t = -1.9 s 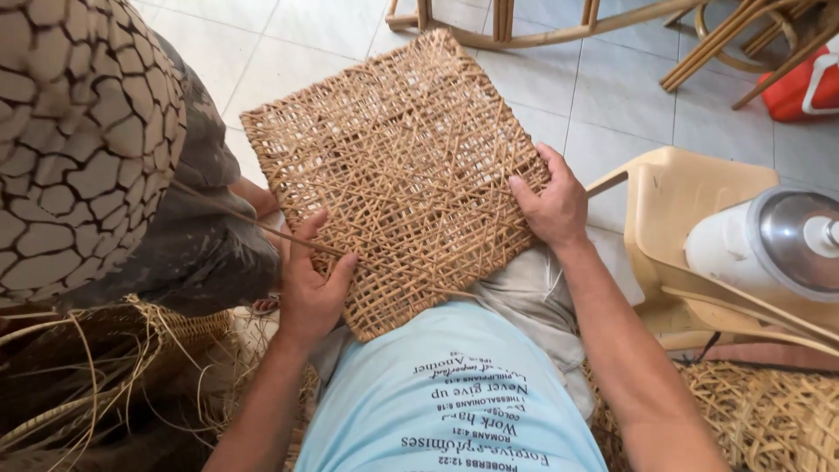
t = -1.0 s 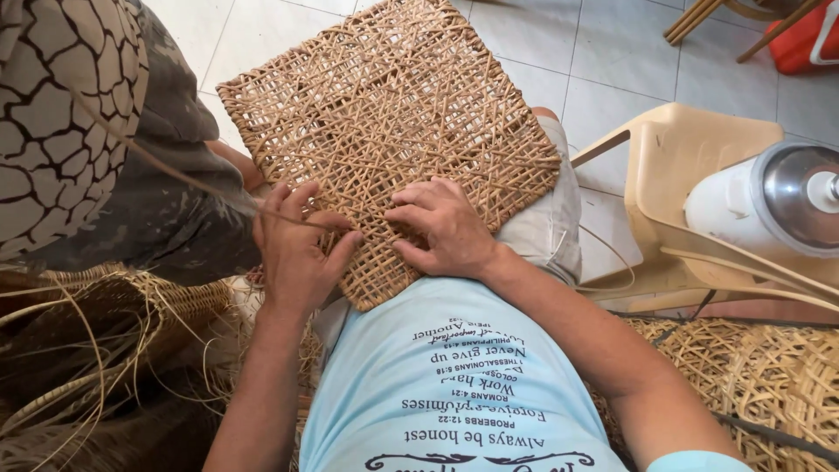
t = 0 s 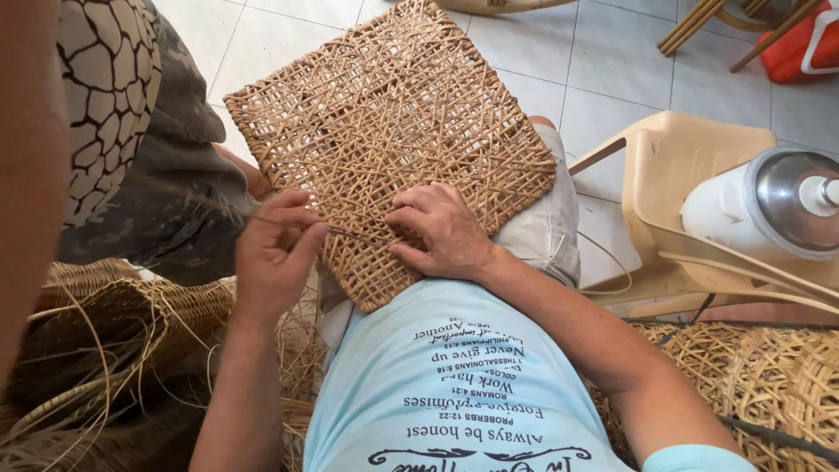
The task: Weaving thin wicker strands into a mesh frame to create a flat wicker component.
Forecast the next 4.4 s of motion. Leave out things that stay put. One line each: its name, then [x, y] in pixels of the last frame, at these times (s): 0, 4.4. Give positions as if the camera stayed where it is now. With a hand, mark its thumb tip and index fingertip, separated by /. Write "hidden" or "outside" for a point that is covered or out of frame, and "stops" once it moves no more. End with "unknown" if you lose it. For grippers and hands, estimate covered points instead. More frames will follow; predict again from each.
right hand: [389, 249]/[390, 222] [412, 228]/[407, 214]

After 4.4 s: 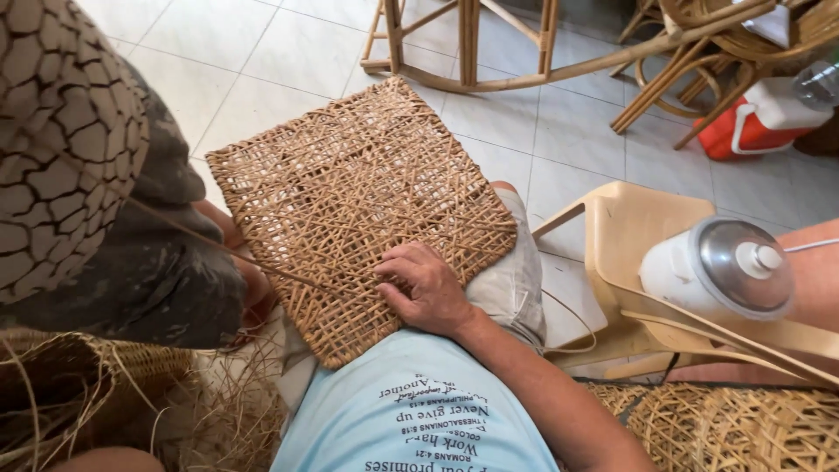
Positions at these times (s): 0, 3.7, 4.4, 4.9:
thin wicker strand: hidden [198, 249] [266, 292] [176, 315]
right hand: [378, 287]/[374, 273] [599, 448]/[630, 423] [305, 305]/[283, 292] [310, 311]/[315, 308]

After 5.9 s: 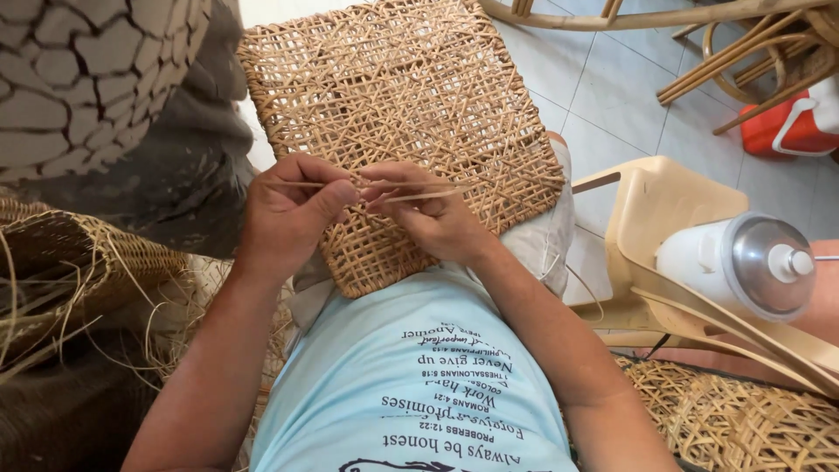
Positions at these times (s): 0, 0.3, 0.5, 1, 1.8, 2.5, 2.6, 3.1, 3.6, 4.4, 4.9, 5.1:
thin wicker strand: [413, 195] [410, 234] [420, 251] [419, 248] [432, 238] [438, 232] [443, 234] [422, 293] [423, 300] [446, 264] [447, 259] [427, 224]
left hand: [353, 185]/[347, 177] [375, 198]/[374, 191] [385, 193]/[383, 186] [381, 185]/[380, 180] [337, 179]/[361, 170] [376, 239]/[373, 201] [386, 252]/[385, 221] [385, 266]/[385, 259] [390, 275]/[383, 268] [392, 276]/[391, 269] [391, 275]/[393, 265] [365, 254]/[374, 229]
right hand: [388, 206]/[361, 175] [376, 212]/[370, 173] [374, 212]/[377, 179] [393, 189]/[383, 181] [402, 180]/[394, 166] [405, 193]/[393, 187] [402, 203]/[387, 201] [397, 229]/[381, 223] [392, 242]/[380, 236] [398, 213]/[384, 211] stops

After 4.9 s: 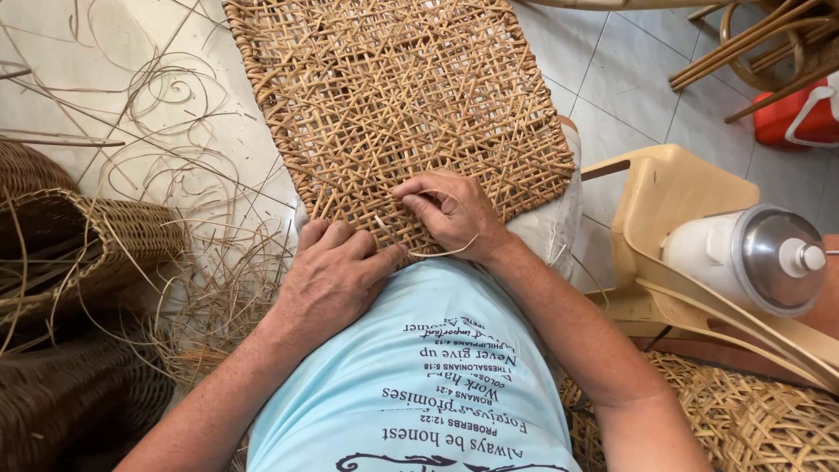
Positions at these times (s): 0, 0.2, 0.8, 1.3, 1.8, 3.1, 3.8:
thin wicker strand: [452, 250] [432, 214] [437, 208] [399, 200] [387, 195] [203, 125] [340, 199]
left hand: [394, 267]/[396, 256] [367, 244]/[377, 219] [364, 214]/[348, 217] [355, 215]/[342, 218] [354, 216]/[345, 217] outside/[59, 14] [310, 138]/[305, 176]
right hand: [404, 195]/[393, 195] [404, 198]/[392, 200] [398, 201]/[388, 200] [388, 194]/[382, 185] [364, 202]/[364, 179] [384, 216]/[377, 212] [376, 222]/[375, 220]

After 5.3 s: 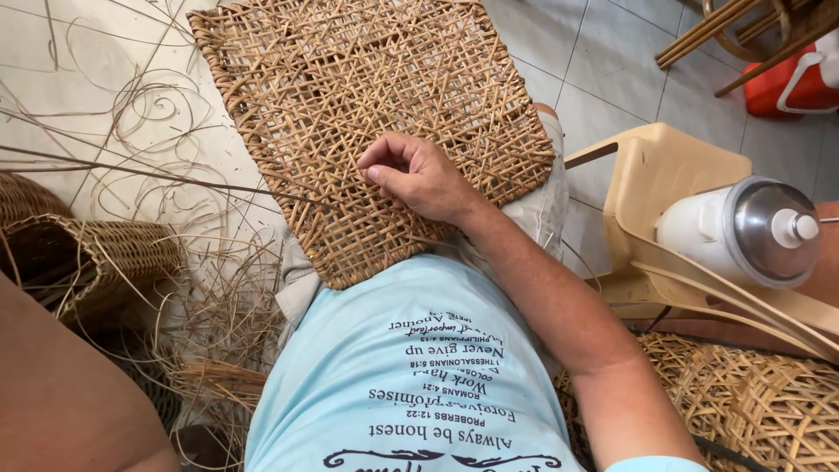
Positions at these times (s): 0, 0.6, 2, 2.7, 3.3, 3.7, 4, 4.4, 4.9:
thin wicker strand: [170, 176] [363, 219] [400, 288] [400, 289] [386, 305] [396, 284] [401, 282] [404, 269] [403, 264]
left hand: [3, 155]/[11, 136] [288, 133]/[280, 128] [347, 259]/[356, 251] [346, 259]/[356, 255] [351, 259]/[350, 251] [354, 259]/[358, 253] stops
right hand: [371, 172]/[360, 166] [316, 172]/[306, 150] [363, 200]/[351, 196] [357, 204]/[350, 196] [353, 204]/[338, 195] [352, 201]/[340, 193] [349, 202]/[341, 195] [345, 196]/[340, 198] [344, 193]/[339, 198]

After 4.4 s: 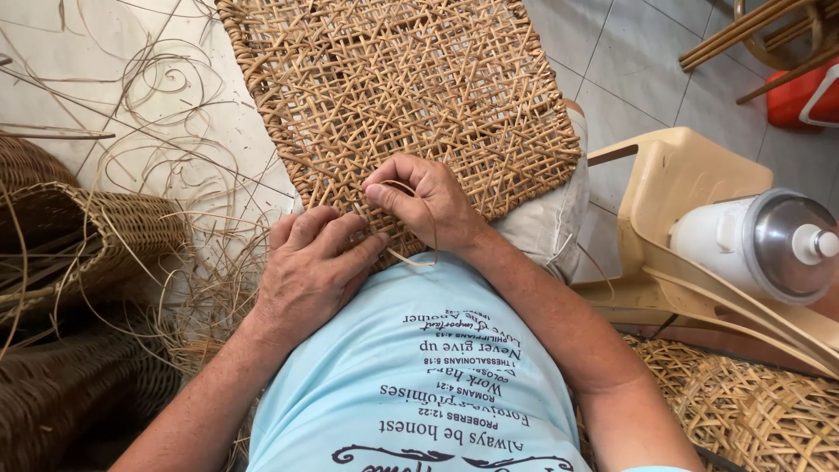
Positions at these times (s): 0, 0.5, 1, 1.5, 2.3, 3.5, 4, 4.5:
thin wicker strand: [422, 264] [421, 258] [425, 270] [416, 280] [400, 242] [420, 237] [419, 233] [410, 209]
left hand: [377, 252]/[380, 242] [373, 254]/[382, 242] [376, 252]/[377, 242] [374, 250]/[372, 247] [342, 190]/[337, 148] [319, 177]/[292, 146] [329, 180]/[336, 176] [334, 172]/[336, 174]
right hand: [366, 184]/[361, 186] [365, 181]/[360, 186] [370, 179]/[364, 175] [372, 183]/[354, 180] [352, 163]/[332, 173] [362, 164]/[343, 162] [348, 180]/[326, 181] [342, 180]/[332, 162]

